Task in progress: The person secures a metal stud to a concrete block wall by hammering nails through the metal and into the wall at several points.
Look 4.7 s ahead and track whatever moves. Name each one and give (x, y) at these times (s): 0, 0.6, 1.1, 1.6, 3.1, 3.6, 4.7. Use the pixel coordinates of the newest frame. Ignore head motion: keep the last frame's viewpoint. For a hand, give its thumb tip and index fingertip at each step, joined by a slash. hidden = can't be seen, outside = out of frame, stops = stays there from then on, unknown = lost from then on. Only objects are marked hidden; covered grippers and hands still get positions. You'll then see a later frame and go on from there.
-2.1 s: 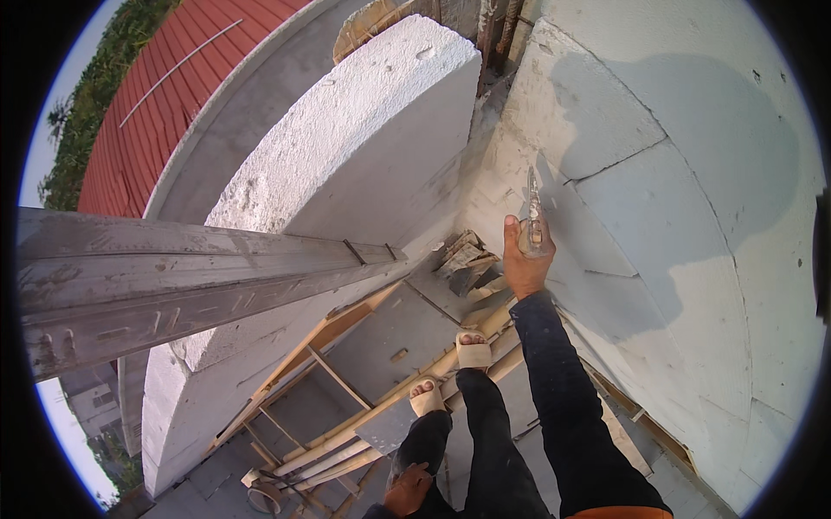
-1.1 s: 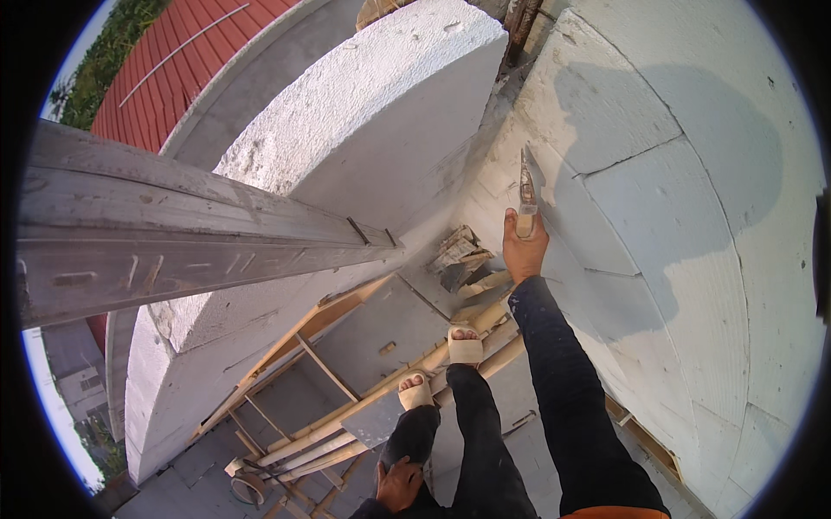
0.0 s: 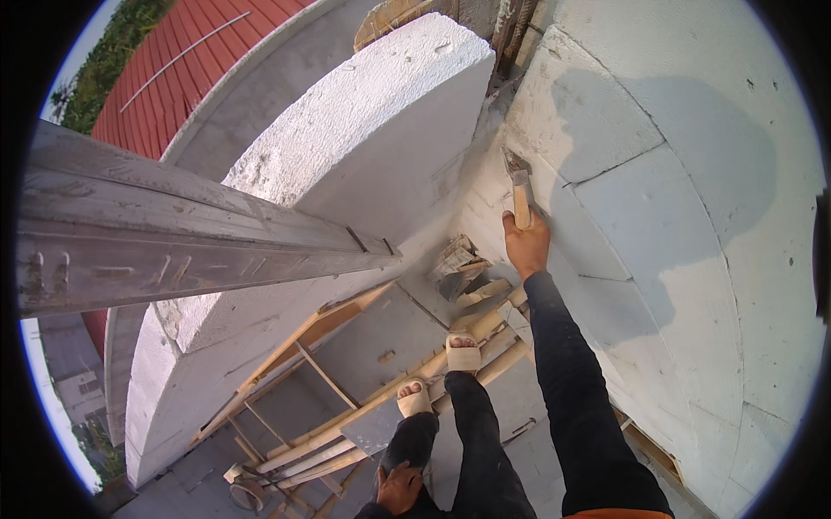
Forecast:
wooden-handled hatchet: (522, 208) (510, 212) (460, 227) (489, 212) (595, 516) hidden hidden
left hand: (420, 480)/(419, 472) (421, 482)/(420, 474) (417, 486)/(417, 480) (418, 482)/(419, 475) (251, 504)/(261, 504) unknown
right hand: (505, 210)/(512, 214) (488, 219)/(496, 225) (424, 225)/(426, 234) (471, 212)/(476, 223) (610, 505)/(596, 500) unknown

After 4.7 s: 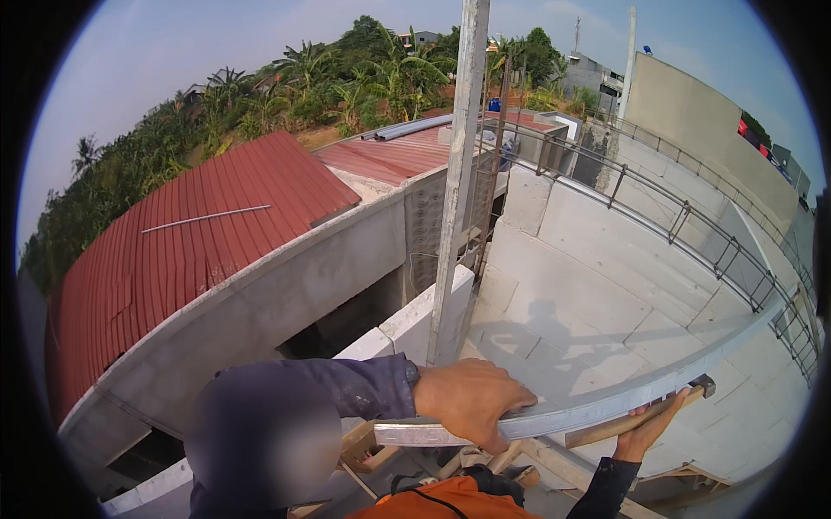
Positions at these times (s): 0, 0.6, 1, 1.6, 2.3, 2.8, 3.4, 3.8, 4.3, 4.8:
wooden-handled hatchet: (643, 415) (654, 407) (593, 425) (403, 448) hidden hidden hidden hidden hidden hidden
long metal stud: (649, 385) (498, 441) (388, 440) (145, 390) hidden hidden hidden hidden hidden hidden
left hand: (499, 442)/(523, 403) (210, 427)/(211, 412) (160, 393)/(149, 369) unknown
right hand: (686, 391)/(667, 380) (696, 382)/(684, 366) (641, 400)/(618, 368) (365, 405)/(335, 365) unknown

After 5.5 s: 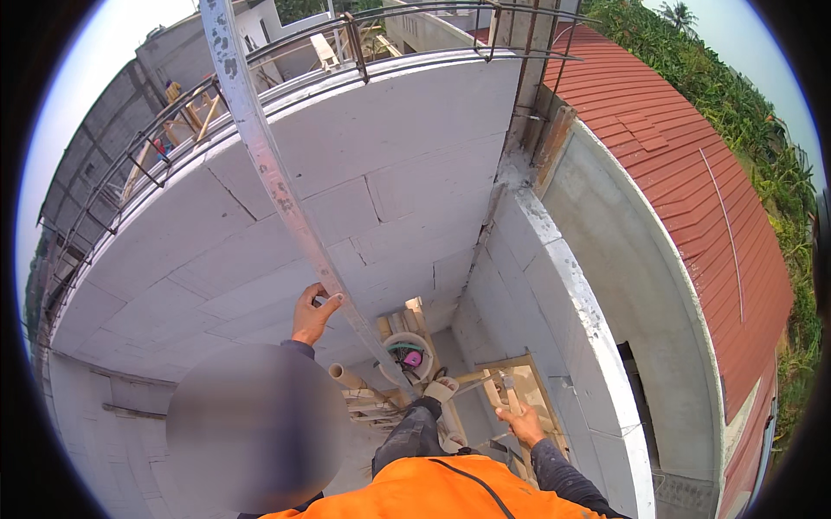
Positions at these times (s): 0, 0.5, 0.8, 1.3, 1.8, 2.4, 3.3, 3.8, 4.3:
wooden-handled hatchet: (514, 405) (519, 429) (488, 416) (498, 399) (498, 418) (509, 369) (487, 307) stops
long metal stud: (296, 218) (379, 343) stops
steel nail: hidden hidden (463, 412) (474, 389) (468, 298) (491, 287) stops
left hand: (341, 298)/(333, 288) (326, 333)/(330, 320) (458, 400)/(462, 394) (470, 383)/(473, 379) (469, 298)/(469, 297) (489, 281)/(491, 279) stops
right hand: (499, 411)/(504, 403) (502, 429)/(502, 425) (468, 414)/(469, 410) (482, 392)/(483, 391) (494, 413)/(494, 411) (501, 383)/(511, 373) (492, 325)/(494, 310) stops

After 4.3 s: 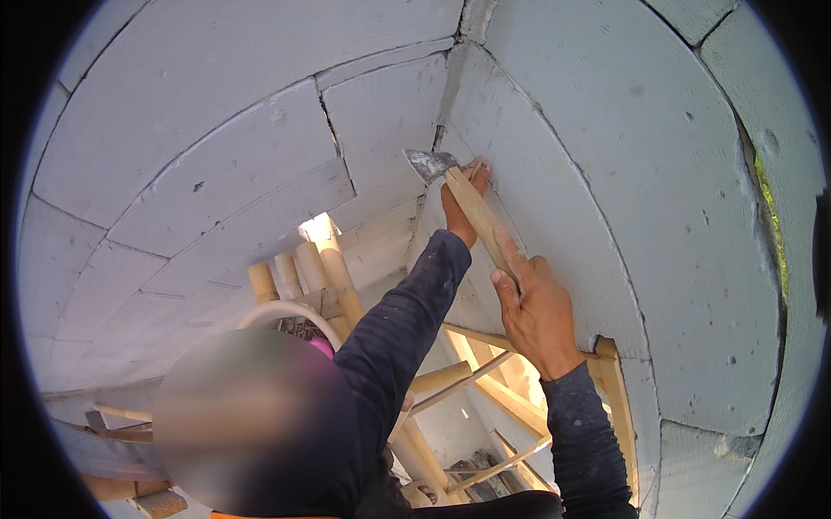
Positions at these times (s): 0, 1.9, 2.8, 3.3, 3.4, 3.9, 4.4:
wooden-handled hatchet: (487, 227) (527, 398) (510, 424) (504, 419) (502, 420) (499, 418) (480, 419)
left hand: (484, 165)/(485, 161) (314, 388)/(308, 376) (300, 336)/(302, 314) (297, 335)/(302, 319) (299, 333)/(303, 318) (294, 343)/(293, 329) (298, 342)/(290, 334)
right hand: (497, 275)/(503, 234) (498, 421)/(503, 416) (484, 445)/(494, 444) (473, 443)/(488, 441) (473, 444)/(489, 443) (478, 445)/(488, 437) (468, 450)/(482, 434)

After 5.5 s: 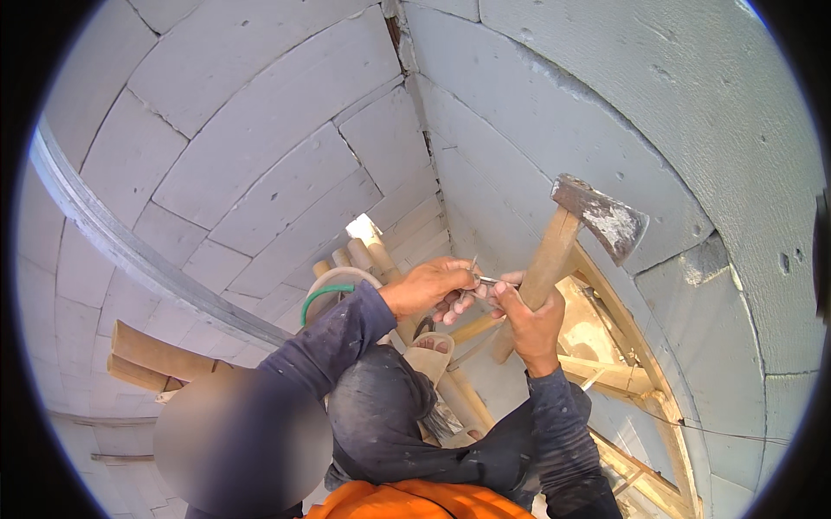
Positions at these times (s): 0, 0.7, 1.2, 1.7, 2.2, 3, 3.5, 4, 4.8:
wooden-handled hatchet: (545, 269) (500, 251) (530, 251) (507, 234) (538, 232) (528, 217) (554, 189) (615, 105) outside
steel nail: hidden hidden (448, 260) (446, 254) (444, 249) (428, 234) (362, 80) outside outside
small bunch of nails: (475, 278) (459, 263) (466, 280) (453, 270) (426, 270) (435, 255) (416, 96) outside outside
left hand: (472, 278)/(477, 296) (452, 251)/(466, 264) (448, 268)/(457, 281) (454, 231)/(470, 242) (420, 231)/(447, 237) (449, 243)/(462, 228) (396, 83)/(413, 86) outside outside
right hand: (500, 282)/(502, 278) (465, 282)/(480, 264) (485, 271)/(501, 246) (460, 264)/(477, 240) (491, 262)/(510, 240) (479, 243)/(498, 222) (506, 214)/(529, 194) (555, 174)/(601, 113) outside

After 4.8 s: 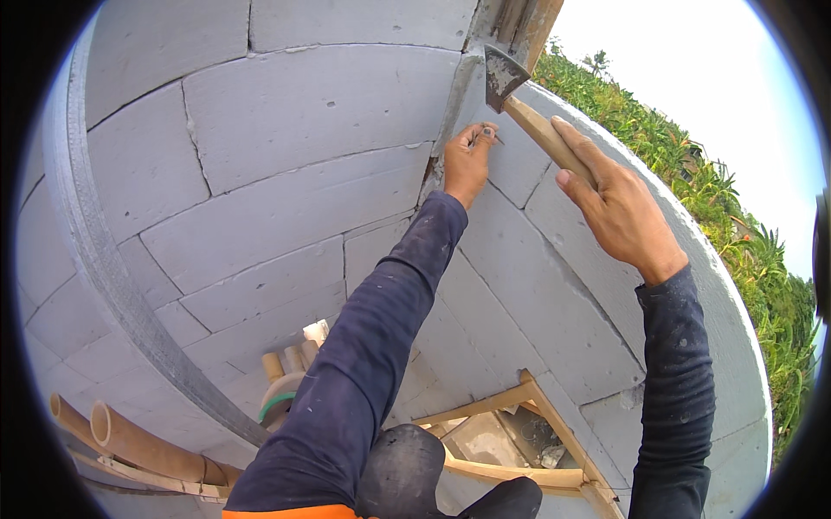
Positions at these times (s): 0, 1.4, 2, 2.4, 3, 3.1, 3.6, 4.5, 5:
wooden-handled hatchet: (552, 140) (514, 123) (527, 151) (529, 117) (535, 146) (536, 140) (594, 193) (620, 354) (657, 361)
long metal stud: (110, 285) (110, 285) (110, 285) (110, 285) (110, 285) (110, 285) (110, 285) (158, 333) hidden
small bunch of nails: (475, 138) (479, 141) (478, 147) (482, 153) (488, 155) (490, 153) (314, 465) hidden hidden
left hand: (490, 128)/(497, 130) (496, 131)/(500, 130) (500, 142)/(504, 141) (502, 141)/(502, 139) (505, 144)/(502, 139) (508, 145)/(504, 140) (351, 421)/(325, 396) (145, 310)/(132, 303) unknown
right hand: (565, 176)/(566, 126) (539, 161)/(528, 115) (549, 178)/(539, 137) (549, 152)/(540, 103) (556, 170)/(546, 130) (560, 168)/(554, 128) (575, 201)/(565, 203) (600, 352)/(571, 342) (635, 360)/(613, 338)

